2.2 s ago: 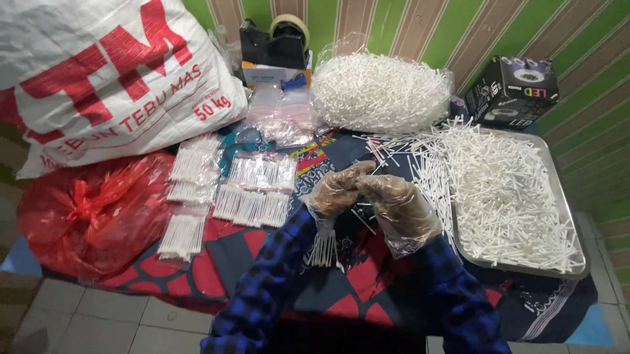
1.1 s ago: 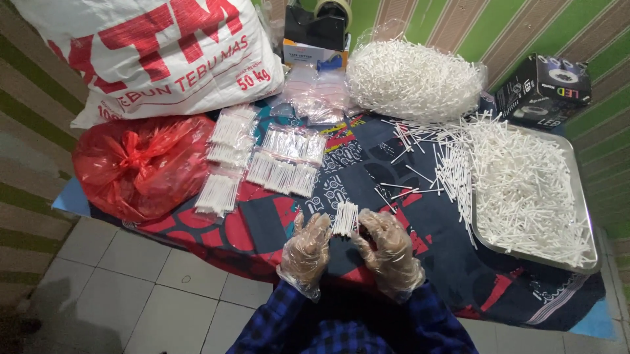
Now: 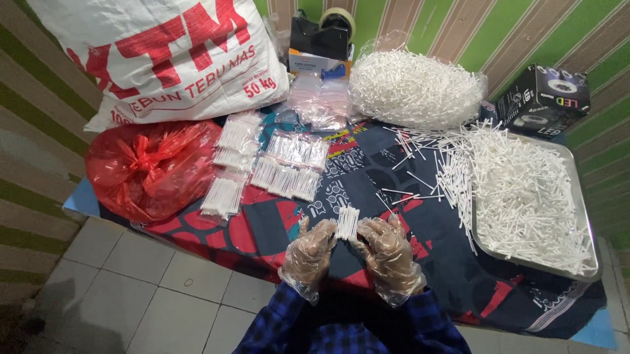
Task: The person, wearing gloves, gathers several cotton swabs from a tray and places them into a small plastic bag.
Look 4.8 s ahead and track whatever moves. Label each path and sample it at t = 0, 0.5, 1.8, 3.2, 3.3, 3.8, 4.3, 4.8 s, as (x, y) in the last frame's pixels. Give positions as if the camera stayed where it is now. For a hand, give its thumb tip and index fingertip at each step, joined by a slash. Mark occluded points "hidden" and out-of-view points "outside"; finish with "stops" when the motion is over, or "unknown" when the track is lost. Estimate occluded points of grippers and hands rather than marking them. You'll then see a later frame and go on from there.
small clear zip bag: hidden hidden (312, 112) (346, 117) (360, 128) (384, 154) (379, 162) (381, 153)
left hand: (337, 240)/(337, 226) (335, 237)/(335, 226) (293, 123)/(296, 117) (346, 112)/(344, 101) (365, 124)/(364, 114) (393, 155)/(390, 148) (382, 156)/(374, 155) (377, 157)/(376, 151)
right hand: (355, 242)/(357, 229) (355, 238)/(359, 229) (335, 111)/(338, 103) (354, 110)/(348, 116) (363, 121)/(358, 125) (388, 153)/(383, 150) (370, 161)/(374, 155) (380, 155)/(376, 152)

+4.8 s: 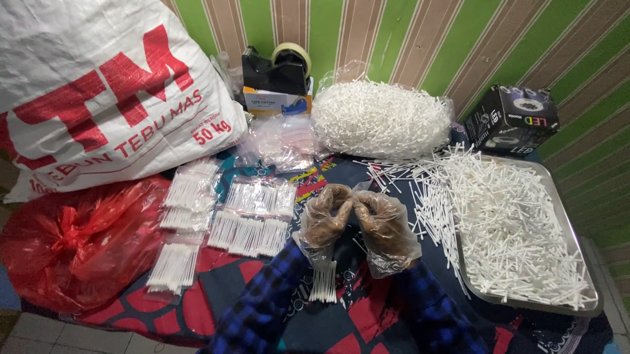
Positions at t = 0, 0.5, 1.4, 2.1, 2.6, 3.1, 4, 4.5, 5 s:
bunch of white cotton swabs: (323, 281) (323, 281) (323, 281) (323, 281) (326, 278) (328, 277) (337, 284) stops
small clear zip bag: (354, 197) (348, 196) (345, 215) (342, 225) (317, 211) (318, 224) (329, 228) (347, 239) (346, 238)
left hand: (351, 200)/(349, 194) (344, 189)/(342, 186) (346, 211)/(331, 216) (339, 215)/(329, 230) (314, 211)/(308, 216) (305, 214)/(306, 212) (325, 222)/(311, 232) (341, 233)/(336, 238) (340, 231)/(332, 239)
right hand: (354, 201)/(349, 198) (347, 193)/(345, 197) (363, 211)/(352, 201) (348, 225)/(348, 224) (340, 274)/(348, 268) (331, 265)/(339, 262) (357, 247)/(353, 238) (366, 232)/(368, 228) (359, 233)/(362, 218)

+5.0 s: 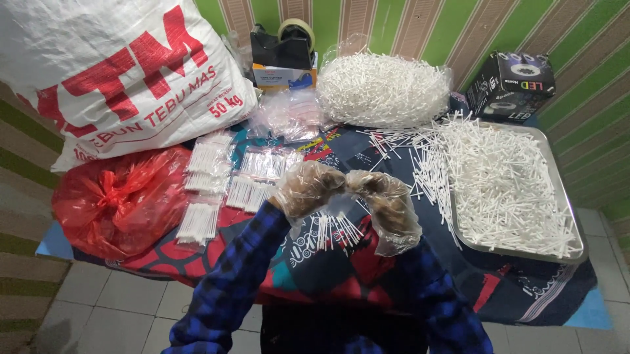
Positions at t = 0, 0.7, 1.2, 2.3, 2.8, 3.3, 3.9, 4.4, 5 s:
small clear zip bag: (343, 193) (346, 194) (348, 195) (322, 188) (342, 195) stops
left hand: (337, 187)/(330, 193) (343, 186)/(335, 189) (346, 184)/(336, 187) (316, 177)/(308, 181) (339, 186)/(332, 194) (343, 185)/(343, 184) (342, 188)/(328, 188) (337, 183)/(330, 190) (338, 184)/(336, 189)
right hand: (354, 189)/(357, 175) (357, 186)/(358, 177) (366, 190)/(371, 183) (347, 223)/(344, 219) (361, 184)/(365, 179) (354, 180)/(360, 174) (350, 180)/(354, 173) (354, 184)/(355, 178) (356, 192)/(355, 183)

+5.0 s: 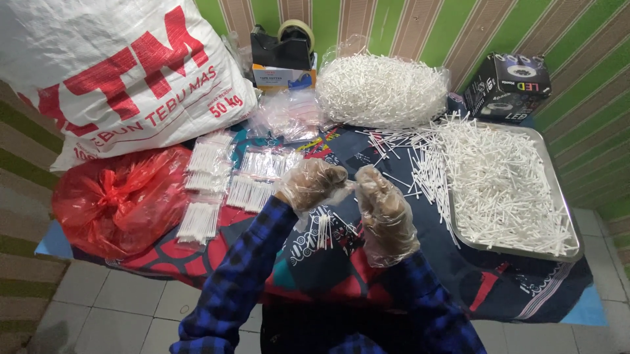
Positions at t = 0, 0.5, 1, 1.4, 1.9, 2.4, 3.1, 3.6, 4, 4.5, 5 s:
small clear zip bag: (344, 190) (325, 183) (319, 181) (327, 186) (345, 193) (344, 195) (345, 196) (341, 190) stops
left hand: (339, 181)/(336, 186) (327, 177)/(313, 177) (307, 172)/(308, 169) (326, 168)/(318, 170) (345, 191)/(341, 183) (339, 190)/(339, 183) (337, 186)/(339, 186) (336, 178)/(338, 185) (338, 178)/(338, 185) (338, 177)/(336, 183) (343, 180)/(341, 183)
right hand: (357, 188)/(356, 180) (322, 224)/(338, 220) (328, 220)/(334, 220) (353, 208)/(350, 198) (371, 185)/(376, 172) (370, 188)/(367, 172) (360, 203)/(359, 174) (361, 178)/(362, 167) (364, 184)/(346, 176) (369, 189)/(375, 161) (365, 194)/(359, 165)

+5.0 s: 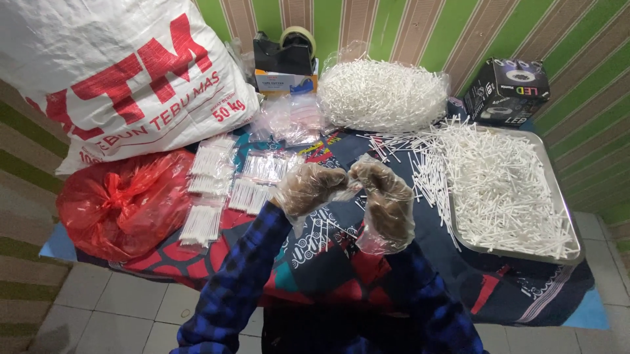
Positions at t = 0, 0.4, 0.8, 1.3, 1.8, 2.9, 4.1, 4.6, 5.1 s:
bunch of white cotton swabs: (323, 232) (323, 232) (323, 232) (325, 233) (334, 227) (362, 204) (356, 179) stops
small clear zip bag: (345, 190) (339, 188) (327, 180) (324, 182) (325, 183) (335, 187) (355, 176) (356, 177) (360, 180)
left hand: (344, 183)/(342, 186) (337, 178)/(331, 186) (330, 170)/(315, 179) (317, 178)/(320, 176) (329, 168)/(322, 171) (331, 176)/(328, 180) (355, 179)/(355, 174) (353, 183)/(361, 173) (353, 182)/(355, 178)
right hand: (366, 197)/(360, 168) (343, 164)/(348, 154) (331, 205)/(351, 201) (320, 227)/(329, 227) (335, 223)/(332, 225) (361, 203)/(359, 196) (350, 172)/(353, 161) (367, 180)/(362, 161) (358, 173)/(360, 157)

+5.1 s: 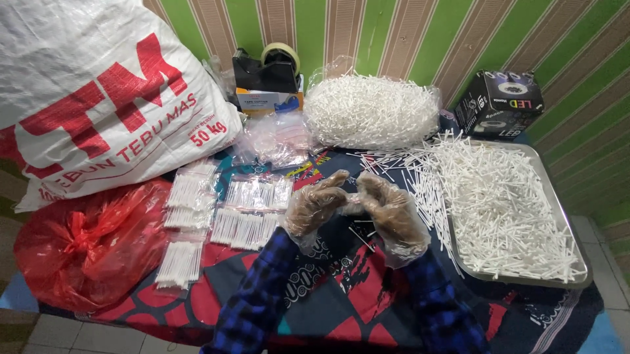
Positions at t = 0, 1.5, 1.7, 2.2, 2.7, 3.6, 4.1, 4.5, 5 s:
bunch of white cotton swabs: (351, 205) hidden hidden (338, 202) (338, 200) (336, 205) (335, 208) (342, 200) (343, 205)
small clear zip bag: (351, 203) (336, 203) (338, 202) (338, 200) (338, 198) (335, 202) (335, 205) (342, 197) (344, 202)
left hand: (344, 203)/(347, 199) (340, 195)/(341, 200) (343, 199)/(340, 198) (338, 197)/(332, 190) (330, 198)/(328, 177) (345, 200)/(337, 187) (340, 200)/(338, 191) (331, 194)/(333, 182) (346, 194)/(344, 197)
right hand: (349, 198)/(350, 180) (327, 199)/(337, 184) (325, 200)/(332, 188) (343, 209)/(342, 203) (341, 204)/(335, 200) (339, 200)/(341, 203) (341, 207)/(343, 204) (345, 195)/(347, 190) (333, 196)/(340, 191)

